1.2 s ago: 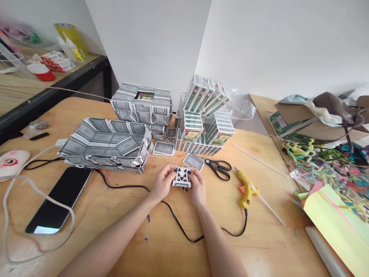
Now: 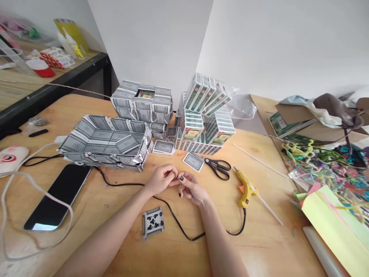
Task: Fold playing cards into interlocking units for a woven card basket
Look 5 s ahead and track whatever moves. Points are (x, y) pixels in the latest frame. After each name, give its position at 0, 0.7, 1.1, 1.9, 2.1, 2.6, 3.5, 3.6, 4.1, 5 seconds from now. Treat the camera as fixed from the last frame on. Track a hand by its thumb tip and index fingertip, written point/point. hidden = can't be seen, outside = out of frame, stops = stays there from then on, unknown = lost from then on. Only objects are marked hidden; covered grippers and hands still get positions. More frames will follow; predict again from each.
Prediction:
folded black-suit playing card unit: (153, 222) (150, 223) (181, 178) (182, 168) (181, 171) (179, 173) (174, 178) (174, 179) (173, 176) (171, 179)
left hand: (174, 174)/(176, 179) (171, 168)/(174, 170) (170, 163)/(173, 162) (177, 167)/(177, 166) (177, 166)/(177, 166) (176, 166)/(179, 167) (170, 168)/(174, 171) (169, 167)/(174, 171) (171, 164)/(172, 164) (178, 167)/(174, 173)
right hand: (180, 178)/(180, 180) (146, 237)/(145, 211) (182, 174)/(184, 173) (190, 168)/(189, 165) (188, 167)/(186, 167) (184, 169)/(185, 169) (180, 174)/(182, 173) (180, 174)/(181, 172) (179, 173)/(179, 175) (175, 175)/(175, 177)

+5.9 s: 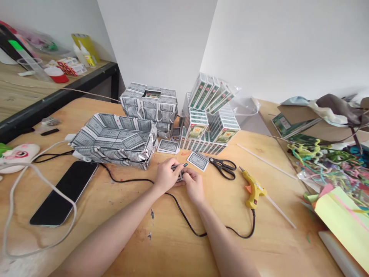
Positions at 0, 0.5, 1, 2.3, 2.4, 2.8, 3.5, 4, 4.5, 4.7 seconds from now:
folded black-suit playing card unit: (180, 175) (178, 175) (182, 168) (186, 169) (184, 169) (181, 172) (183, 167) (183, 171) (185, 171) (190, 166)
left hand: (182, 165)/(178, 171) (181, 163)/(177, 168) (181, 161)/(181, 162) (181, 166)/(184, 164) (181, 164)/(182, 166) (180, 161)/(180, 165) (179, 163)/(182, 154) (180, 163)/(185, 152) (174, 159)/(175, 154) (176, 160)/(176, 157)
right hand: (183, 174)/(178, 174) (182, 177)/(174, 172) (187, 168)/(184, 167) (192, 167)/(190, 170) (190, 167)/(190, 171) (189, 167)/(189, 172) (191, 165)/(188, 161) (187, 169)/(185, 168) (191, 165)/(186, 166) (196, 165)/(195, 165)

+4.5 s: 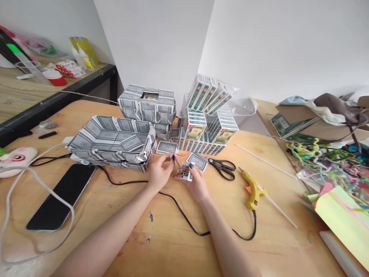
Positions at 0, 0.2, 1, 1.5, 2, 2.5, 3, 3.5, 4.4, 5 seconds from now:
left hand: (173, 160)/(174, 155) (176, 161)/(175, 158) (187, 179)/(184, 177) (185, 178)/(184, 179) (185, 178)/(183, 179) (185, 180)/(183, 180) (186, 179)/(185, 180) (188, 181)/(188, 161) (185, 179)/(191, 161) (187, 180)/(191, 163)
right hand: (190, 166)/(185, 167) (196, 166)/(194, 166) (193, 165)/(191, 160) (193, 164)/(189, 161) (193, 164)/(190, 160) (191, 165)/(191, 162) stops

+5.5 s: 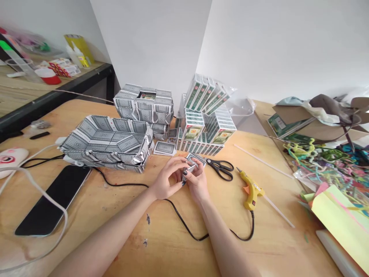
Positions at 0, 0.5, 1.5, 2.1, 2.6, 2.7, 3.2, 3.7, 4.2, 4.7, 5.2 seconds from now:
folded black-suit playing card unit: (188, 172) (188, 169) (184, 165) (182, 165) (182, 166) (182, 166) (181, 164) (180, 166) (181, 166) (180, 164) (162, 139)
left hand: (184, 183)/(190, 168) (183, 173)/(187, 163) (179, 173)/(183, 157) (177, 172)/(182, 159) (177, 173)/(181, 160) (178, 173)/(181, 160) (175, 171)/(180, 159) (175, 173)/(181, 160) (178, 172)/(183, 159) (175, 171)/(181, 159) (157, 152)/(154, 131)
right hand: (186, 173)/(194, 160) (180, 178)/(193, 162) (188, 172)/(190, 157) (186, 168)/(182, 162) (187, 167)/(183, 169) (187, 167)/(184, 171) (182, 172)/(183, 161) (184, 173)/(179, 166) (189, 166)/(185, 169) (185, 168)/(182, 166) (193, 164)/(187, 167)

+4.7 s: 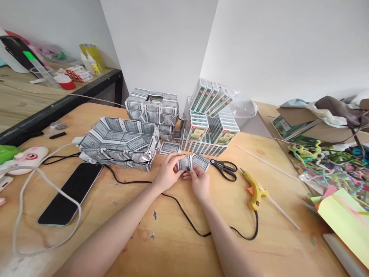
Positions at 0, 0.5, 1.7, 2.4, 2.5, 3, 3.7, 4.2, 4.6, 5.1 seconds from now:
folded black-suit playing card unit: (185, 163) (169, 138) hidden hidden hidden hidden hidden hidden hidden hidden
queen of spades playing card: (201, 162) (201, 162) (189, 167) (188, 168) (189, 169) (195, 162) (190, 160) (183, 163) (188, 163) (186, 164)
red hearts playing card: (170, 148) hidden (171, 148) (172, 149) (171, 150) (170, 147) (180, 167) (175, 162) (178, 166) (177, 167)
left hand: (180, 170)/(185, 158) (165, 151)/(162, 131) (176, 161)/(173, 148) (176, 160)/(175, 149) (175, 159)/(175, 151) (171, 157)/(174, 153) (179, 162)/(182, 158) (182, 165)/(181, 161) (183, 164)/(184, 161) (183, 164)/(185, 162)
right hand: (189, 167)/(187, 166) (197, 163)/(192, 166) (187, 171)/(194, 163) (185, 172)/(193, 166) (186, 172)/(192, 167) (197, 168)/(201, 168) (193, 170)/(191, 169) (190, 169)/(194, 159) (194, 166)/(192, 165) (190, 168)/(192, 164)

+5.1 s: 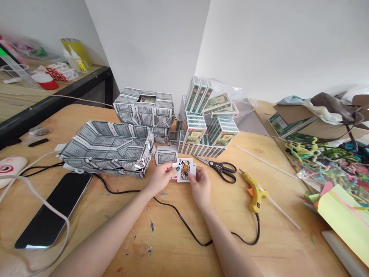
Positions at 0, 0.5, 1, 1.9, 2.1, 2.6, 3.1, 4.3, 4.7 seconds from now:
queen of spades playing card: (184, 170) (184, 170) (184, 170) (184, 171) (184, 171) (184, 171) (184, 172) (179, 174) (179, 176)
red hearts playing card: (175, 173) (174, 173) (174, 173) (173, 174) (173, 174) (193, 169) (193, 172) (189, 173) (187, 175)
left hand: (181, 170)/(183, 167) (180, 168)/(183, 165) (180, 169)/(182, 165) (179, 170)/(182, 166) (179, 169)/(182, 165) (179, 173)/(183, 165) (183, 172)/(183, 167) (175, 168)/(171, 174) (173, 166)/(170, 177)
right hand: (188, 173)/(190, 168) (191, 171)/(189, 171) (190, 172)/(189, 171) (188, 173)/(188, 171) (188, 173)/(188, 171) (189, 173)/(192, 175) (188, 172)/(193, 176) (184, 176)/(189, 179) (182, 177)/(188, 180)

